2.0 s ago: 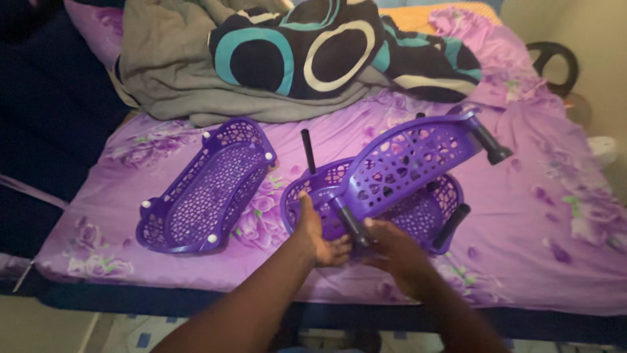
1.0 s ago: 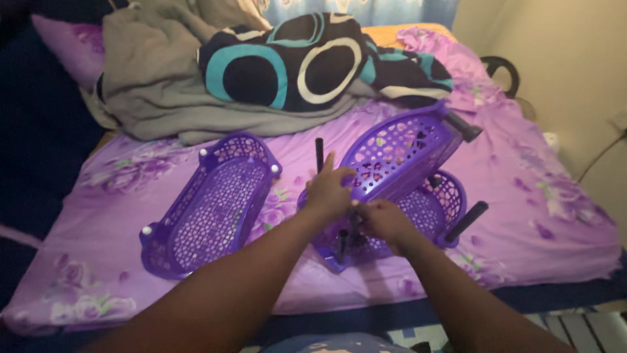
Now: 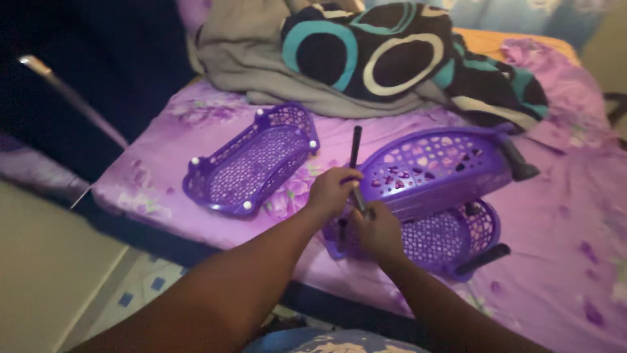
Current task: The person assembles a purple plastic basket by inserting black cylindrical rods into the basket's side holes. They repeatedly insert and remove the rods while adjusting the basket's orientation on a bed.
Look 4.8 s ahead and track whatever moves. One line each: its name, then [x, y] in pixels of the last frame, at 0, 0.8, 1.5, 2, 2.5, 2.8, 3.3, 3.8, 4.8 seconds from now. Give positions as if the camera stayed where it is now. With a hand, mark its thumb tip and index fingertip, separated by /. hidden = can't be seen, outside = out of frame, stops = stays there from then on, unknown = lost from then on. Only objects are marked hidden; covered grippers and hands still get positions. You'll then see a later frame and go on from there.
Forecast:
purple basket with scalloped rim: [436, 176] [439, 196] [425, 190] [434, 184] [437, 174] [434, 173] [426, 175] [443, 184] [442, 183]
short black plastic leg: [360, 201] [375, 237] [575, 181] [436, 255] [426, 251] [465, 218] stops
short black plastic leg: [516, 159] [522, 183] [514, 164] [516, 167] [514, 156] [512, 155] [513, 158] [511, 164] [486, 231]
short black plastic leg: hidden hidden [377, 251] [385, 252] [388, 241] stops
left hand: [354, 188]/[358, 181] [356, 196]/[366, 194] [365, 179]/[363, 170] [428, 207]/[420, 174] [408, 203]/[418, 170] [412, 204]/[417, 170] [467, 186]/[462, 136] [490, 201]/[504, 131] [459, 190]/[501, 127]
right hand: [355, 216]/[363, 217] [368, 249]/[374, 244] [548, 187]/[540, 186] [434, 242]/[425, 239] [433, 254]/[426, 258] [432, 246]/[422, 247] [527, 173]/[517, 175] [514, 175]/[521, 175] [486, 239]/[480, 247]

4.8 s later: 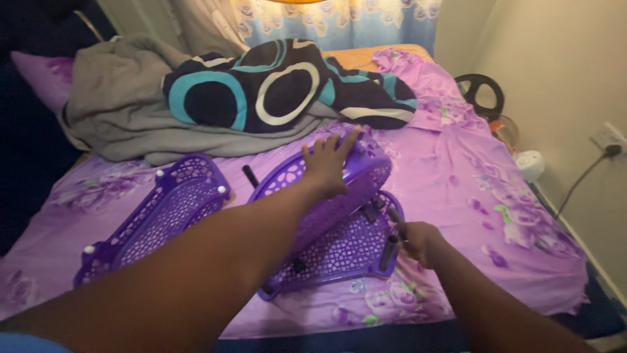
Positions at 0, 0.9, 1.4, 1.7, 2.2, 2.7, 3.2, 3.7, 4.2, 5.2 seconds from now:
purple basket with scalloped rim: [328, 191] [327, 174] [340, 183] [329, 191] [307, 193] [296, 189] [296, 188] [286, 187] [284, 190] [285, 194]
short black plastic leg: hidden [403, 177] [425, 153] [416, 163] [373, 145] [374, 154] [366, 169] [368, 162] [363, 223] [363, 232]
short black plastic leg: [299, 266] [315, 238] hidden hidden hidden hidden hidden hidden hidden hidden
left hand: [345, 193]/[357, 128] [327, 174]/[330, 93] [320, 197]/[276, 119] [303, 211]/[260, 138] [291, 207]/[235, 123] [358, 175]/[366, 143] [350, 158]/[351, 156] [338, 159]/[330, 146] [329, 151]/[329, 145] [320, 146]/[321, 142]
right hand: [397, 225]/[395, 234] [423, 186]/[418, 195] [437, 148]/[422, 154] [422, 156]/[410, 155] [379, 141]/[373, 147] [371, 148]/[365, 162] [360, 152]/[358, 167] [364, 177]/[376, 173] [359, 210]/[355, 203] [358, 254]/[355, 257]

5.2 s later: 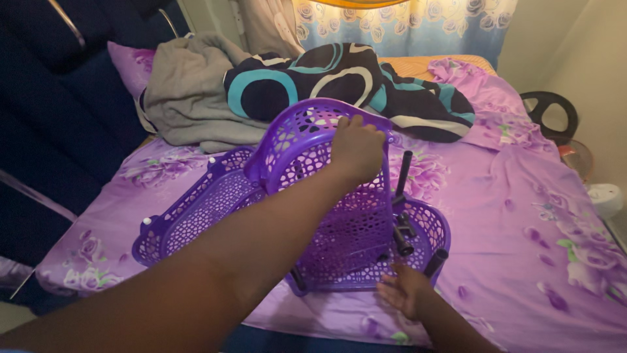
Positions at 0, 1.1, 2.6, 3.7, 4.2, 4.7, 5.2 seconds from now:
purple basket with scalloped rim: [333, 191] [318, 198] [361, 234] [347, 200] [344, 197] [337, 188] [333, 164]
short black plastic leg: hidden hidden [443, 225] [422, 165] [434, 175] [410, 210] [377, 242]
left hand: [374, 149]/[376, 145] [325, 176]/[328, 150] [346, 223]/[346, 189] [342, 194]/[375, 162] [345, 189]/[379, 162] [340, 181]/[366, 144] [319, 173]/[341, 123]
right hand: [395, 264]/[390, 267] [365, 217]/[366, 178] [447, 210]/[454, 233] [417, 172]/[426, 174] [441, 169]/[431, 176] [405, 207]/[402, 212] [382, 232]/[378, 237]

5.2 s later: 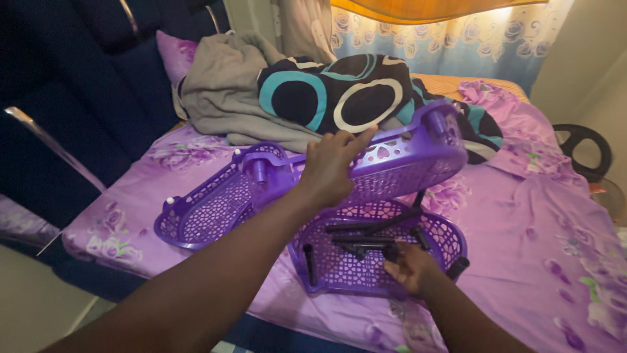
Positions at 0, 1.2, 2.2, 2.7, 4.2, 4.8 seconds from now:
purple basket with scalloped rim: [362, 167] [380, 138] [358, 133] [347, 119] [324, 125] [327, 128]
left hand: [347, 174]/[375, 128] [381, 170]/[412, 135] [324, 153]/[330, 152] [323, 139]/[325, 137] [309, 117]/[314, 119] [304, 116]/[310, 118]
right hand: [398, 243]/[393, 248] [472, 146]/[441, 149] [422, 150]/[409, 143] [391, 265]/[388, 251] [377, 229]/[370, 222] [369, 256]/[375, 250]

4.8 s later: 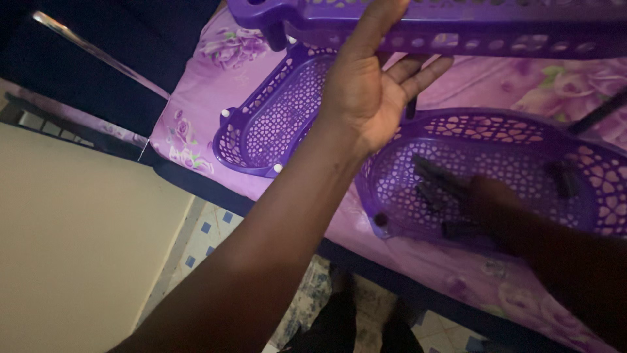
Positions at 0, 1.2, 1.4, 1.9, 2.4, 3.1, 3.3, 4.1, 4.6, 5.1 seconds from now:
purple basket with scalloped rim: [451, 22] outside outside outside outside [581, 166] [597, 172] [544, 176] [529, 186] [523, 181]
long black rod: hidden outside outside [605, 223] outside [519, 211] [545, 218] [508, 213] [500, 219] [495, 208]
long black rod: hidden hidden outside [622, 160] outside [551, 144] [580, 149] [540, 140] [531, 152] [522, 148]
long black rod: hidden hidden hidden outside outside [610, 149] outside [598, 136] [580, 152] [569, 147]
left hand: [398, 1]/outside [552, 210]/[548, 202] [584, 290]/[585, 270] [600, 330]/[603, 311] [553, 295]/[564, 276] [501, 240]/[500, 222] [514, 252]/[514, 234] [495, 250]/[489, 237] [493, 250]/[486, 238] [490, 249]/[485, 236]
right hand: [467, 205]/[476, 196] outside outside outside unknown

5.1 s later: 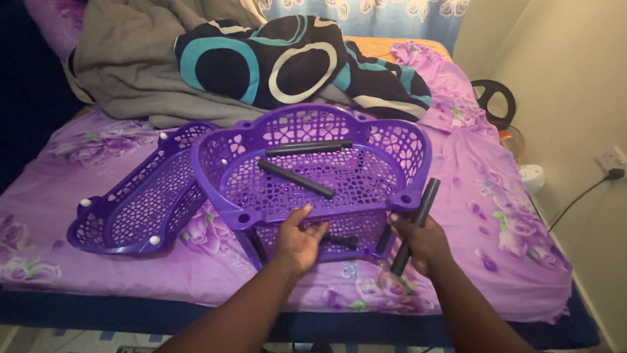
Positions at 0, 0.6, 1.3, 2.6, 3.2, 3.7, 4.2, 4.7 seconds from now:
purple basket with scalloped rim: [312, 170] [311, 177] [311, 185] [319, 188] [324, 184] [323, 186] [303, 185] [298, 187]
purple basket with black upright posts: [318, 235] [318, 235] [318, 235] [318, 235] [318, 235] [318, 235] [280, 255] [245, 259]
long black rod: [415, 227] [412, 227] [413, 235] [251, 218] [253, 237] [274, 221] [298, 259] [308, 254]
long black rod: [296, 178] [294, 185] [293, 193] [282, 194] [282, 194] [282, 194] [278, 181] [265, 171]
long black rod: [304, 151] [302, 159] [303, 163] [293, 163] [293, 163] [293, 163] [280, 162] [264, 162]
long black rod: [316, 145] [314, 153] [315, 156] [305, 156] [305, 156] [305, 156] [290, 156] [271, 152]
left hand: [306, 210]/[306, 208] [303, 215]/[303, 213] [305, 225]/[305, 223] [259, 239]/[251, 235] [260, 247]/[259, 236] [223, 204]/[225, 214] [219, 185]/[221, 180] [201, 174]/[215, 187]
right hand: [396, 219]/[394, 215] [392, 220]/[392, 215] [407, 207]/[397, 216] [248, 240]/[242, 227] [268, 243]/[258, 236] [264, 234]/[265, 230] [297, 215]/[293, 233] [298, 232]/[302, 236]

